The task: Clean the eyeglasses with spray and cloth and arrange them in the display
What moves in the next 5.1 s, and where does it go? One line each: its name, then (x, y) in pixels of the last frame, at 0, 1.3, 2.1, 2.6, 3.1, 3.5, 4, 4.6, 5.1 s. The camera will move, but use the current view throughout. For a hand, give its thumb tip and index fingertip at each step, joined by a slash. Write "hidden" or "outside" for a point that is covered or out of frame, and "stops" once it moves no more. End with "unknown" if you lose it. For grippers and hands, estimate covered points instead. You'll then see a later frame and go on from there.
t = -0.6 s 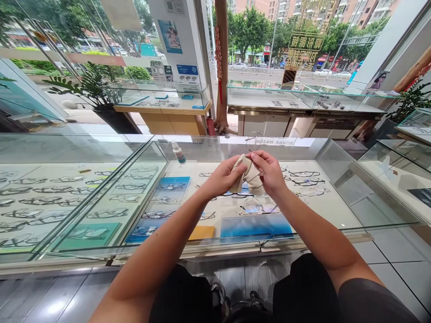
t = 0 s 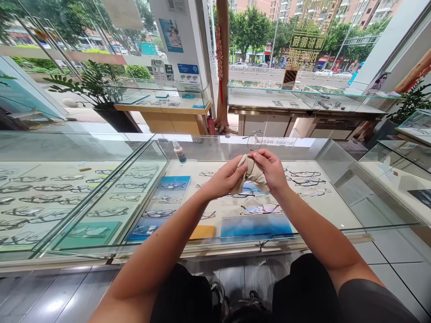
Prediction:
thin wire-rimmed eyeglasses with tag: (252, 156) (267, 144) (270, 141) (255, 152) (265, 143) (263, 143) (265, 137) (248, 155) (248, 157)
beige cleaning cloth: (246, 173) (244, 152) (258, 161) (253, 157) (230, 159) (196, 177) (183, 183) stops
left hand: (252, 164)/(253, 168) (227, 144)/(235, 151) (246, 158)/(250, 167) (245, 157)/(251, 164) (218, 138)/(212, 154) (203, 163)/(192, 170) (207, 156)/(199, 163) (247, 166)/(235, 137) (246, 165)/(236, 144)
right hand: (253, 153)/(251, 157) (268, 143)/(266, 146) (262, 151)/(261, 157) (250, 160)/(249, 165) (257, 154)/(256, 159) (257, 154)/(256, 159) (265, 147)/(262, 150) (257, 157)/(256, 164) (255, 157)/(255, 164)

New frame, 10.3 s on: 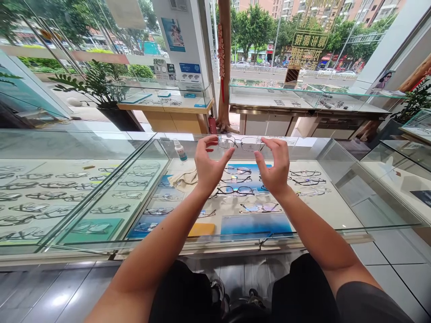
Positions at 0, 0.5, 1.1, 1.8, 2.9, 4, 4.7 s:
thin wire-rimmed eyeglasses with tag: (239, 144) (237, 144) (237, 144) (235, 146) (240, 153) (288, 145) (296, 169)
left hand: (234, 149)/(218, 138) (231, 148)/(213, 136) (233, 150)/(214, 137) (234, 150)/(216, 138) (242, 161)/(235, 142) (233, 156)/(229, 145) (233, 155)/(232, 147)
right hand: (259, 152)/(259, 139) (260, 153)/(261, 140) (259, 147)/(256, 145) (258, 146)/(254, 145) (248, 157)/(247, 160) (296, 142)/(298, 143) (307, 156)/(310, 161)

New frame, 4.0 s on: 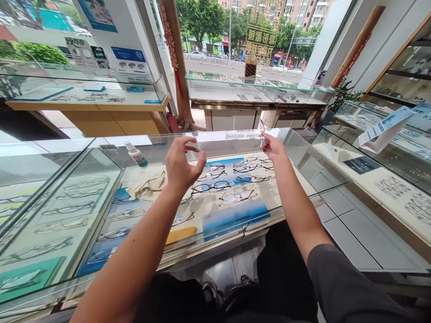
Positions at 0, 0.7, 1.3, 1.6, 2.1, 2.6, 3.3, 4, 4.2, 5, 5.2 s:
thin wire-rimmed eyeglasses with tag: (255, 137) (265, 158) (268, 156) stops
dark thin-framed eyeglasses: hidden hidden (261, 179) (261, 179) (252, 179) (228, 149) (210, 153) (214, 151) stops
left hand: (203, 154)/(197, 142) (203, 153)/(200, 144) (203, 153)/(201, 145) (203, 152)/(202, 147) (204, 153)/(204, 152) (205, 150)/(207, 156) (213, 155)/(210, 157) (207, 152)/(205, 155) (196, 148)/(196, 151) (215, 161)/(218, 154) (218, 163)/(219, 160)
right hand: (261, 134)/(263, 134) (272, 145)/(275, 149) (274, 145)/(276, 145) (262, 170)/(261, 169) (253, 183)/(254, 181) (234, 152)/(229, 153) (217, 154)/(216, 153) (219, 152)/(220, 154) (222, 154)/(225, 157) (223, 147)/(224, 149) (222, 146)/(224, 149)

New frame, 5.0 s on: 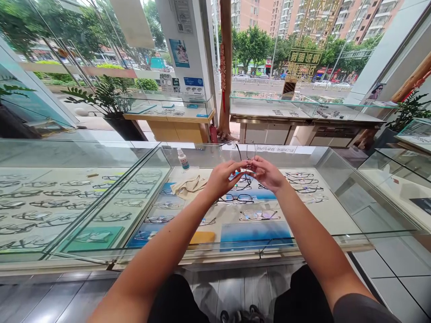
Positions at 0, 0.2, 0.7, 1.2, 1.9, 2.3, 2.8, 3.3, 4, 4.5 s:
dark thin-framed eyeglasses: (245, 164) (246, 165) (248, 158) (255, 156) (260, 155) (258, 155) (246, 161) (239, 165) (251, 162) (252, 162)
small spray bottle: (182, 160) (182, 160) (182, 160) (182, 160) (183, 157) (212, 158) (223, 166) (230, 173) (241, 177) (243, 175)
left hand: (243, 173)/(246, 167) (245, 176)/(247, 173) (243, 171)/(242, 171) (209, 154)/(208, 145) (193, 158)/(185, 156) (208, 144)/(214, 157) (218, 150)/(227, 172) (233, 160)/(233, 176) (244, 169)/(237, 185) (248, 174)/(237, 187)
right hand: (252, 162)/(253, 163) (252, 160)/(253, 163) (257, 157)/(257, 158) (261, 156)/(261, 156) (258, 155)/(260, 157) (255, 157)/(257, 161) (246, 163)/(249, 167) (242, 167)/(245, 172) (252, 157)/(254, 163) (252, 158)/(254, 164)

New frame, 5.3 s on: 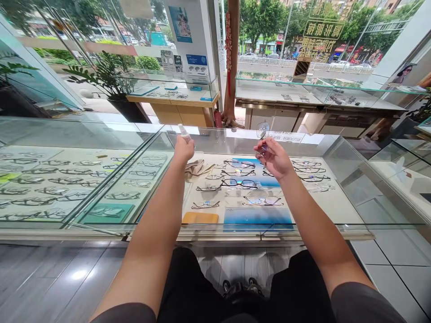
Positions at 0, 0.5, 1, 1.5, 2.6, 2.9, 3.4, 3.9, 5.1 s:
dark thin-framed eyeglasses: (263, 144) (263, 143) (263, 143) (263, 143) (253, 149) (250, 147) (253, 146) (260, 141) (257, 143)
beige cleaning cloth: (195, 168) (195, 168) (191, 170) (196, 161) (229, 142) (237, 151) (243, 152) (244, 151) (253, 167)
small spray bottle: (184, 135) (190, 142) stops
left hand: (196, 141)/(189, 139) (199, 148)/(186, 142) (202, 167)/(193, 165) (199, 153)/(196, 155) (218, 140)/(226, 132) (229, 151)/(238, 145) (236, 150)/(246, 157) (238, 157)/(246, 143) (255, 156)/(250, 159)
right hand: (264, 137)/(265, 144) (265, 138)/(265, 144) (265, 138)/(266, 143) (264, 137)/(265, 144) (257, 143)/(259, 150) (256, 145)/(257, 153) (256, 143)/(258, 151) (266, 137)/(263, 145) (259, 140)/(258, 147)

